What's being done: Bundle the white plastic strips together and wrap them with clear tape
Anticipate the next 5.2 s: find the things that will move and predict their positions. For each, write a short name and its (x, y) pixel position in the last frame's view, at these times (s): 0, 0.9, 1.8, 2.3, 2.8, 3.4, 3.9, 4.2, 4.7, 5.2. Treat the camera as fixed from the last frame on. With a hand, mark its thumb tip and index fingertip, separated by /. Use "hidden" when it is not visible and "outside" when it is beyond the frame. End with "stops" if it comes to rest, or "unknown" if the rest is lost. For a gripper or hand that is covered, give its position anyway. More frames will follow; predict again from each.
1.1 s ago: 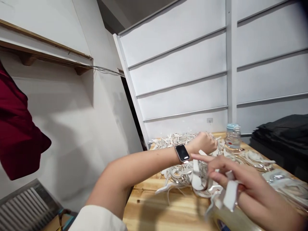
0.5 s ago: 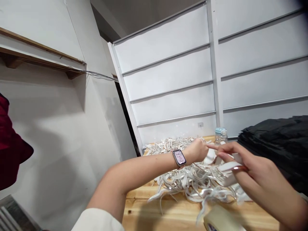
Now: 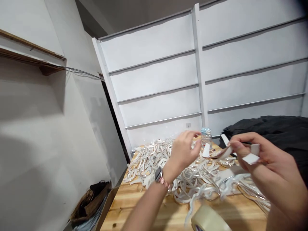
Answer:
bundle of white plastic strips: (236, 151) (199, 148) (195, 140) (181, 143) (184, 147) (201, 150) (203, 151) (183, 144) (186, 146) (190, 147)
left hand: (199, 141)/(202, 137) (190, 160)/(197, 150) unknown
right hand: (230, 148)/(228, 146) (228, 134)/(216, 131) (198, 142)/(195, 145) (250, 126)/(218, 138) (241, 125)/(221, 126) (249, 132)/(245, 127) (269, 161)/(236, 148) (225, 161)/(222, 137) (197, 162)/(195, 160) (194, 166)/(187, 151)

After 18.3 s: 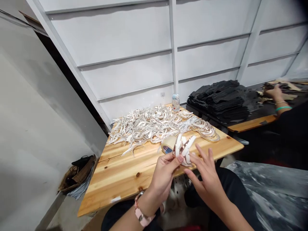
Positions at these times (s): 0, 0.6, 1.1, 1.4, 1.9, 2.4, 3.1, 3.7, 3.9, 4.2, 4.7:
bundle of white plastic strips: (183, 149) (200, 170) (199, 182) (201, 183) (192, 175) (194, 173) (193, 176) (189, 179) (190, 182) (196, 186) (199, 178)
left hand: (185, 156)/(187, 158) (202, 178)/(202, 177) (202, 193)/(201, 188) (206, 199)/(204, 194) (193, 186)/(194, 186) (189, 182)/(192, 181) (193, 188)/(193, 183) (192, 192)/(190, 188) (193, 193)/(190, 191) (199, 196)/(196, 195) (176, 144)/(178, 144)
right hand: (186, 170)/(183, 158) (204, 186)/(195, 186) (205, 199)/(200, 203) (206, 201)/(213, 207) (196, 188)/(190, 188) (199, 186)/(193, 186) (196, 188)/(191, 183) (194, 195)/(185, 185) (196, 197)/(186, 185) (201, 206)/(192, 205) (203, 186)/(198, 195)

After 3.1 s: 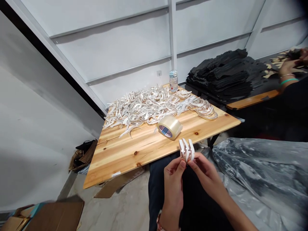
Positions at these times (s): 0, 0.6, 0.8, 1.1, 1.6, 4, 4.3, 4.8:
bundle of white plastic strips: (187, 151) (182, 154) (183, 156) (188, 159) (192, 153) (240, 134) (233, 137) (224, 140)
roll of clear tape: (169, 127) (169, 127) (169, 127) (169, 127) (169, 128) (201, 151) (200, 157) (194, 163)
left hand: (185, 161)/(186, 157) (185, 165)/(183, 162) (185, 165)/(183, 164) (191, 168)/(188, 167) (170, 122)/(173, 123) (162, 154)/(168, 156) (162, 160)/(167, 158) (173, 151)/(173, 147)
right hand: (189, 161)/(184, 158) (186, 167)/(179, 159) (188, 168)/(179, 159) (192, 175)/(184, 175) (195, 159)/(190, 167) (232, 148)/(223, 151) (227, 149)/(220, 153) (223, 153)/(213, 158)

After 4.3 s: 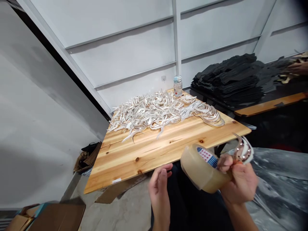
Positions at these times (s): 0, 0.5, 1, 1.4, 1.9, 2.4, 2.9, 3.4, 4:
bundle of white plastic strips: (243, 150) (231, 152) (224, 152) (221, 153) (222, 154) (214, 158) (220, 158) (216, 151) (180, 154)
roll of clear tape: (205, 168) (199, 175) (197, 177) (195, 178) (200, 193) (197, 197) (197, 196) (185, 185) (172, 129)
left hand: (164, 169)/(169, 167) (175, 161)/(176, 156) (167, 159)/(167, 159) (172, 157)/(175, 156) (175, 164)/(182, 155) (168, 151)/(186, 155) (170, 165)/(189, 174) (162, 166)/(175, 164) (184, 140)/(187, 135)
right hand: (236, 163)/(228, 167) (232, 168)/(220, 172) (224, 166)/(212, 172) (221, 168)/(213, 176) (230, 168)/(222, 178) (221, 174)/(213, 185) (228, 174)/(219, 183) (220, 161)/(211, 167) (181, 157)/(177, 165)

